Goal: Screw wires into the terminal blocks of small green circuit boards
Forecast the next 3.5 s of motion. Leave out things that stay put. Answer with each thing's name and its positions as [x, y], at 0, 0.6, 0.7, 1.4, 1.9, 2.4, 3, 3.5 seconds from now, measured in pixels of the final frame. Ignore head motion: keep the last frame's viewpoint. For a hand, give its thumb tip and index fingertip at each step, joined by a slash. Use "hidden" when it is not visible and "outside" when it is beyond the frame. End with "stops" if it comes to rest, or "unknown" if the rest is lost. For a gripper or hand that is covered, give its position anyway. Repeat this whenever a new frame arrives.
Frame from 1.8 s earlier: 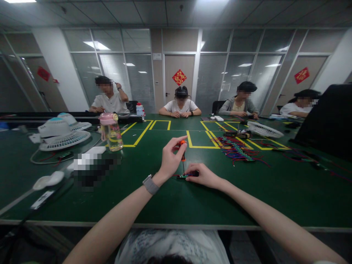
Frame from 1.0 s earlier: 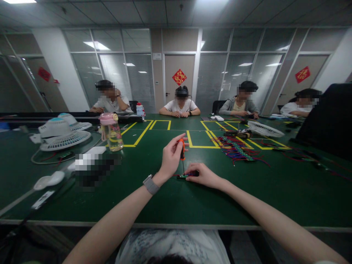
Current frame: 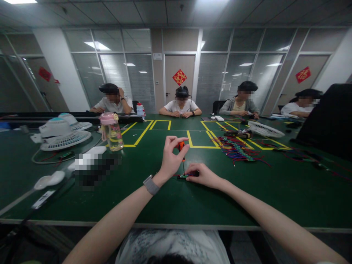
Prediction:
orange and black screwdriver: [183, 155] [183, 155] [184, 155] [182, 156] [190, 154] [190, 153] [187, 158] [186, 156]
left hand: [186, 145]/[188, 139] [183, 143]/[188, 134] [186, 144]/[188, 135] [189, 147]/[189, 140] [191, 158]/[201, 147] [196, 161]/[201, 149] [191, 150]/[198, 143] [187, 144]/[194, 139]

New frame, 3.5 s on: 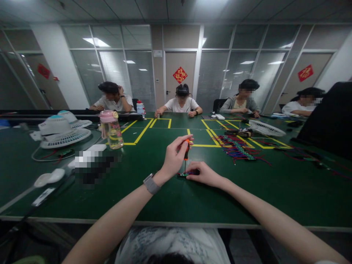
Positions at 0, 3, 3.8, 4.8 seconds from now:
left hand: [188, 143]/[194, 137] [90, 160]/[76, 156] [88, 160]/[78, 155] unknown
right hand: [187, 178]/[184, 175] [188, 161]/[184, 159] stops

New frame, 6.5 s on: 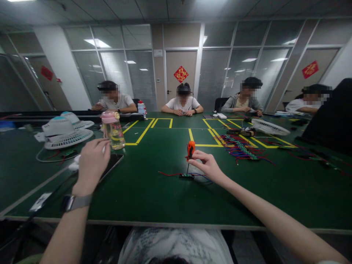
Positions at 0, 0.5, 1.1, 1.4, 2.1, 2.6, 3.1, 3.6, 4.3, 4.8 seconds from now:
white earbud case: [78, 158] [78, 158] [78, 158] [78, 158] [78, 158] [78, 158] [78, 158] [78, 158] [100, 156] hidden
left hand: [111, 144]/[111, 141] [194, 146]/[201, 142] [197, 144]/[198, 139] [194, 138]/[199, 136] [184, 138]/[189, 133] [188, 141]/[191, 135] [194, 145]/[196, 141] [134, 121]/[140, 122] [105, 150]/[98, 152] [112, 144]/[108, 144]
right hand: [189, 161]/[187, 162] [187, 167]/[184, 164] [188, 177]/[186, 176] [189, 177]/[186, 176] [188, 177]/[186, 175] [188, 177]/[186, 176] [187, 173]/[185, 168] [187, 158]/[185, 159] stops

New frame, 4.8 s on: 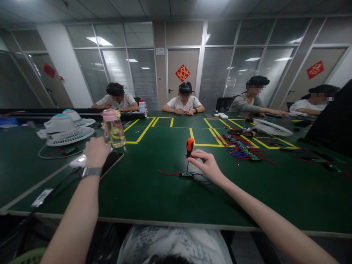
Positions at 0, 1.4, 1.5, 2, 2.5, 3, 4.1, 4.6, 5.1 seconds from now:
left hand: [112, 143]/[109, 142] [192, 142]/[199, 138] [194, 143]/[198, 139] [192, 143]/[194, 138] [189, 141]/[192, 136] [188, 139]/[193, 133] [190, 142]/[192, 136] [188, 140]/[193, 133] [188, 140]/[192, 132]
right hand: [188, 159]/[186, 160] [188, 177]/[186, 175] stops

